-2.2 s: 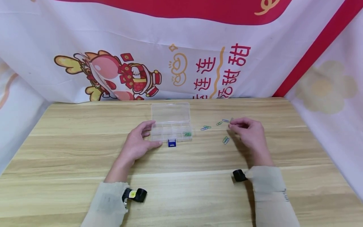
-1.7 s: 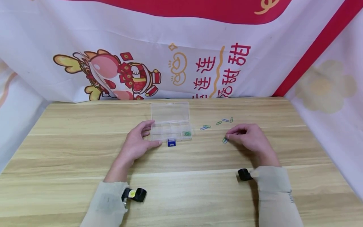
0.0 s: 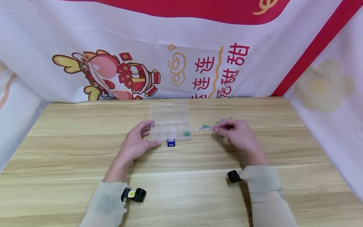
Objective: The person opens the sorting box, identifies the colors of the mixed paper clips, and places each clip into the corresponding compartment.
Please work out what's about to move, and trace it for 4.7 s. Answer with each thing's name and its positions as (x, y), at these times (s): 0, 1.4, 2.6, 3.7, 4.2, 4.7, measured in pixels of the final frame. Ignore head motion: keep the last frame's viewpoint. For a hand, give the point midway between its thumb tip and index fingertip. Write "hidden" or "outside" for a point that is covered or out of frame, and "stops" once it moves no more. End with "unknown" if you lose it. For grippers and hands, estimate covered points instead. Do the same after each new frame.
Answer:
blue paper clip: (211, 129) (189, 124) (187, 128) stops
right hand: (212, 129) (191, 124) (188, 126) (215, 124) (219, 133) (219, 134)

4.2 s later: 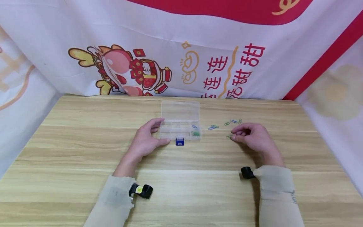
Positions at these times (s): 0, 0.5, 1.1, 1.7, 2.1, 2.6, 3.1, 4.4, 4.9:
green paper clip: (229, 136) (228, 135) (221, 129) (203, 128) (197, 132) (196, 132) (195, 133) hidden hidden
right hand: (228, 134) (228, 135) (222, 129) (204, 129) (198, 131) (197, 132) (197, 132) (219, 123) (215, 126)

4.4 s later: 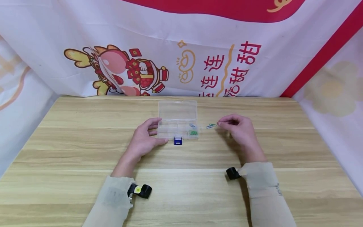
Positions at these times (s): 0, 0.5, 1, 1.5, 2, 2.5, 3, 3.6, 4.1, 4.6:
blue paper clip: (209, 127) (209, 127) (209, 128) (210, 128) (210, 127) (210, 127) (209, 123) (199, 122) (196, 123) (194, 127)
right hand: (217, 122) (213, 125) (209, 127) (210, 127) (211, 128) (211, 126) (210, 124) (201, 123) (198, 124) (201, 122)

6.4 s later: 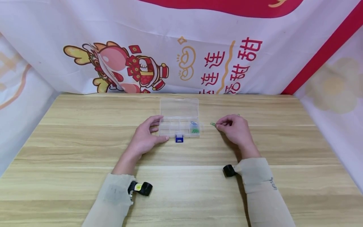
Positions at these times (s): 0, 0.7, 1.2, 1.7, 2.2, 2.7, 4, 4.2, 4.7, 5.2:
green paper clip: (213, 124) (211, 122) (202, 124) (197, 127) (195, 129) hidden hidden hidden hidden hidden
right hand: (215, 124) (213, 123) (203, 125) (198, 127) (197, 126) (213, 121) (226, 119) (226, 120) (226, 121) (222, 121)

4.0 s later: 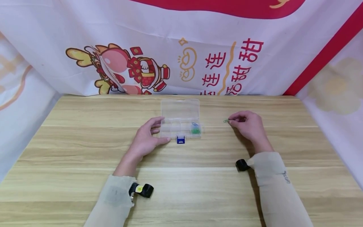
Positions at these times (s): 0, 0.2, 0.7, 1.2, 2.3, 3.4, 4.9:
green paper clip: (226, 120) (226, 120) (226, 120) (223, 120) (199, 127) (197, 131) hidden
right hand: (227, 120) (227, 121) (228, 122) (223, 122) (201, 128) (202, 127) (238, 118)

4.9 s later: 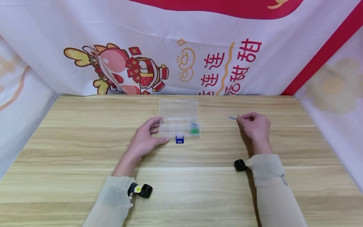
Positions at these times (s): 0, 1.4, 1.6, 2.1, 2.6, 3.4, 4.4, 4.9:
green paper clip: (238, 117) (231, 114) (224, 114) (202, 125) (196, 128) (195, 131) hidden hidden
right hand: (237, 118) (230, 116) (223, 116) (202, 126) (197, 129) (206, 124) (233, 116) (232, 118)

